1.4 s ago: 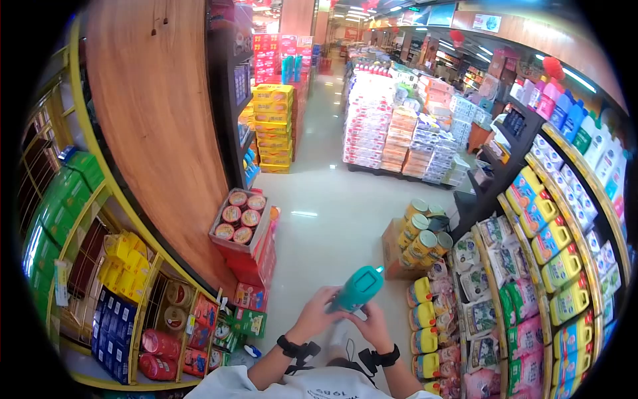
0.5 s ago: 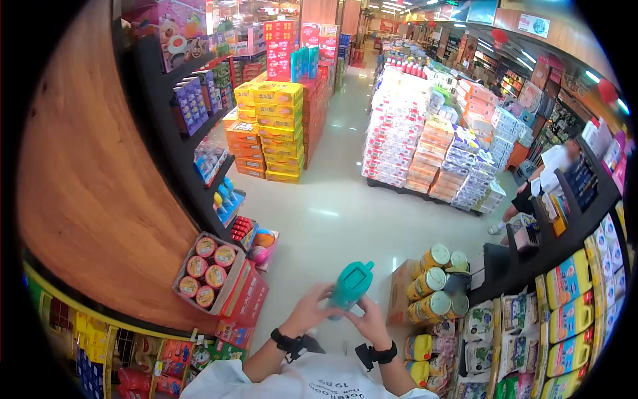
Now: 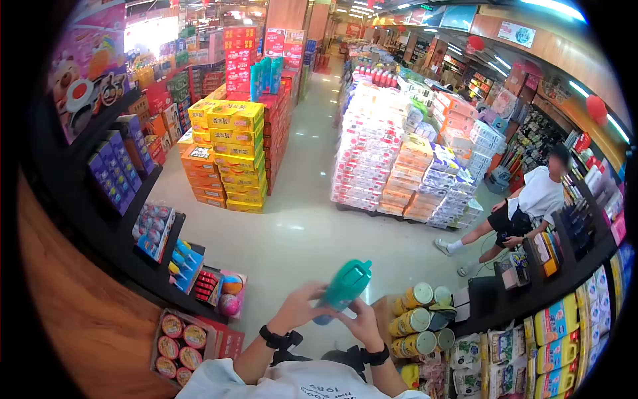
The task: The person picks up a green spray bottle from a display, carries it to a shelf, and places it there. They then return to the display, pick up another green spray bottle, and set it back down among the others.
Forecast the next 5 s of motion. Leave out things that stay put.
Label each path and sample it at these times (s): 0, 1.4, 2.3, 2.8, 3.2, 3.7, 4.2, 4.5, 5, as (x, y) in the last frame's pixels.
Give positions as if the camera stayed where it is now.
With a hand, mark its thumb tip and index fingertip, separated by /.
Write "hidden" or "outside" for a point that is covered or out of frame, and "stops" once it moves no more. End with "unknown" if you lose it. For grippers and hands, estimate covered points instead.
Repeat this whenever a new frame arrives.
teal green spray bottle: (343, 289) (314, 130) (293, 96) (285, 82) (274, 79) (269, 82) stops
left hand: (332, 311)/(331, 285) (309, 134)/(306, 126) (294, 95)/(289, 90) (289, 83)/(283, 77) (279, 80)/(273, 76) (275, 82)/(267, 79) (275, 84)/(267, 81) (277, 82)/(270, 79) (279, 87)/(278, 86)
right hand: (333, 314)/(341, 293) (310, 134)/(313, 129) (294, 99)/(295, 93) (290, 83)/(287, 79) (280, 78)/(276, 73) (275, 81)/(271, 77) (276, 81)/(271, 76) (277, 80)/(273, 75) (282, 82)/(282, 81)

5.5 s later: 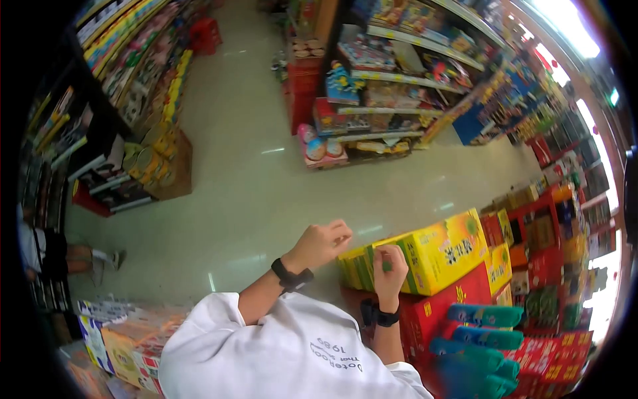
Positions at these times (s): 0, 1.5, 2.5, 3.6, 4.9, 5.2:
left hand: (348, 240)/(347, 237) (270, 91)/(273, 91) (253, 38)/(255, 38) (243, 12)/(246, 11) outside outside
right hand: (379, 254)/(380, 250) (289, 84)/(284, 85) (271, 31)/(267, 31) outside outside outside

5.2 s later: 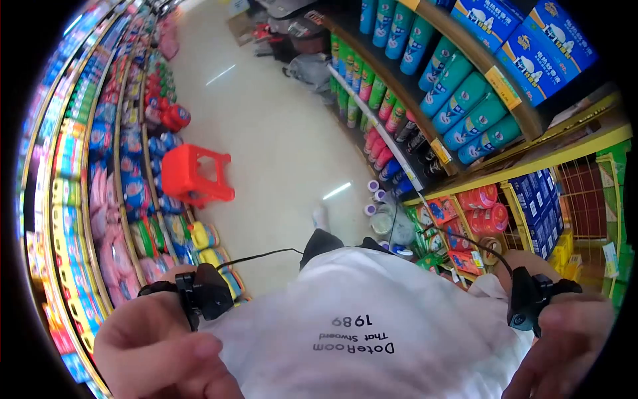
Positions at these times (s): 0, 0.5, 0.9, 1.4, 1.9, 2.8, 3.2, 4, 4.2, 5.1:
teal green spray bottle: (446, 86) (446, 86) (446, 86) (446, 86) (436, 92) (428, 83) (421, 92) (376, 271) (346, 326) outside
right hand: outside (443, 113)/(438, 99) (447, 106)/(454, 98) (430, 89)/(457, 92) (423, 98)/(455, 105) (417, 92)/(443, 85) (398, 93)/(427, 96) (357, 250)/(374, 276) (334, 301)/(346, 325) outside

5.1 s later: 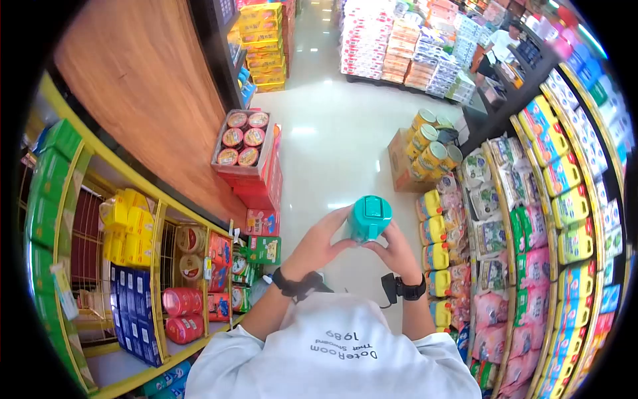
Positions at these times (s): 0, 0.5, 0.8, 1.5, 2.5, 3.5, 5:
teal green spray bottle: (368, 220) (352, 107) (350, 61) (330, 19) outside outside outside
left hand: (354, 245)/(353, 210) (344, 137)/(340, 108) (346, 83)/(340, 65) (328, 36)/(323, 25) (315, 6)/outside outside outside
right hand: (364, 247)/(367, 219) (353, 142)/(353, 121) (352, 90)/(350, 76) (333, 41)/(331, 33) (318, 7)/(318, 3) outside outside

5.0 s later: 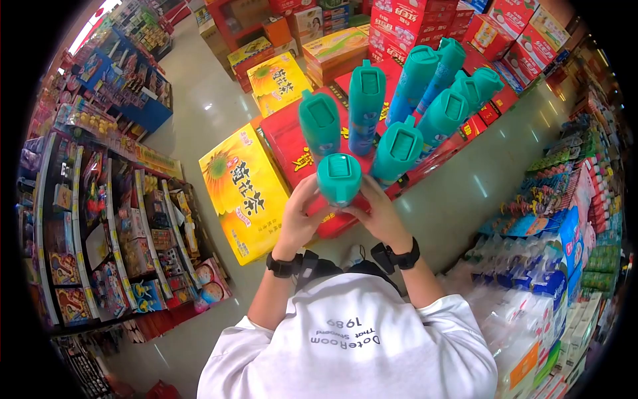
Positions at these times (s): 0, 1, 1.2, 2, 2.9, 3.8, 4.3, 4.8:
teal green spray bottle: (339, 182) (278, 264) (278, 264) hidden hidden hidden hidden hidden
left hand: (334, 209)/(326, 175) (195, 326)/(190, 320) (188, 355)/(181, 350) (163, 385)/(159, 384) outside outside/(129, 398) (125, 391)/(123, 389) (117, 388)/(117, 387)
right hand: (345, 209)/(348, 171) (241, 318)/(241, 313) (212, 351)/(210, 350) (159, 366)/(161, 367) (134, 387)/(134, 388) (118, 385)/(119, 386) (114, 378)/(114, 378) (105, 373)/(105, 373)

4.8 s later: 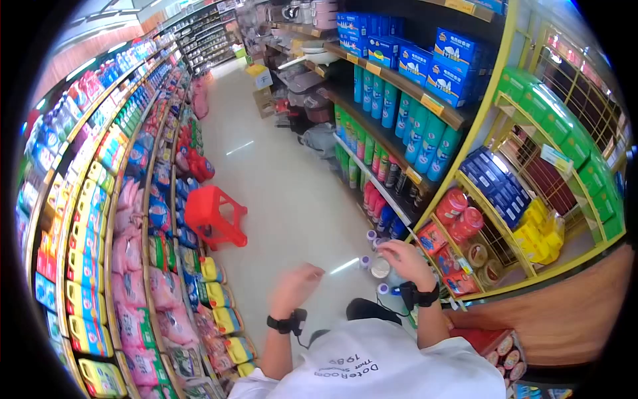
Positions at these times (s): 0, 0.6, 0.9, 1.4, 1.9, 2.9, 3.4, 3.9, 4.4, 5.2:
teal green spray bottle: (418, 135) (418, 135) (418, 135) (416, 138) (414, 149) (402, 145) (406, 194) (375, 301) (397, 387) outside
left hand: (318, 278)/(320, 274) (332, 168)/(334, 167) (368, 145)/(374, 139) (413, 136)/(418, 120) (412, 134)/(418, 130) (391, 127)/(410, 124) (390, 182)/(409, 185) (364, 278)/(387, 295) (400, 372)/(425, 388) outside
right hand: (385, 253)/(380, 248) (397, 156)/(406, 147) (401, 145)/(414, 141) (408, 151)/(420, 147) (408, 148)/(422, 152) (392, 146)/(409, 146) (385, 182)/(408, 188) (355, 281)/(370, 305) (389, 368)/(397, 390) outside

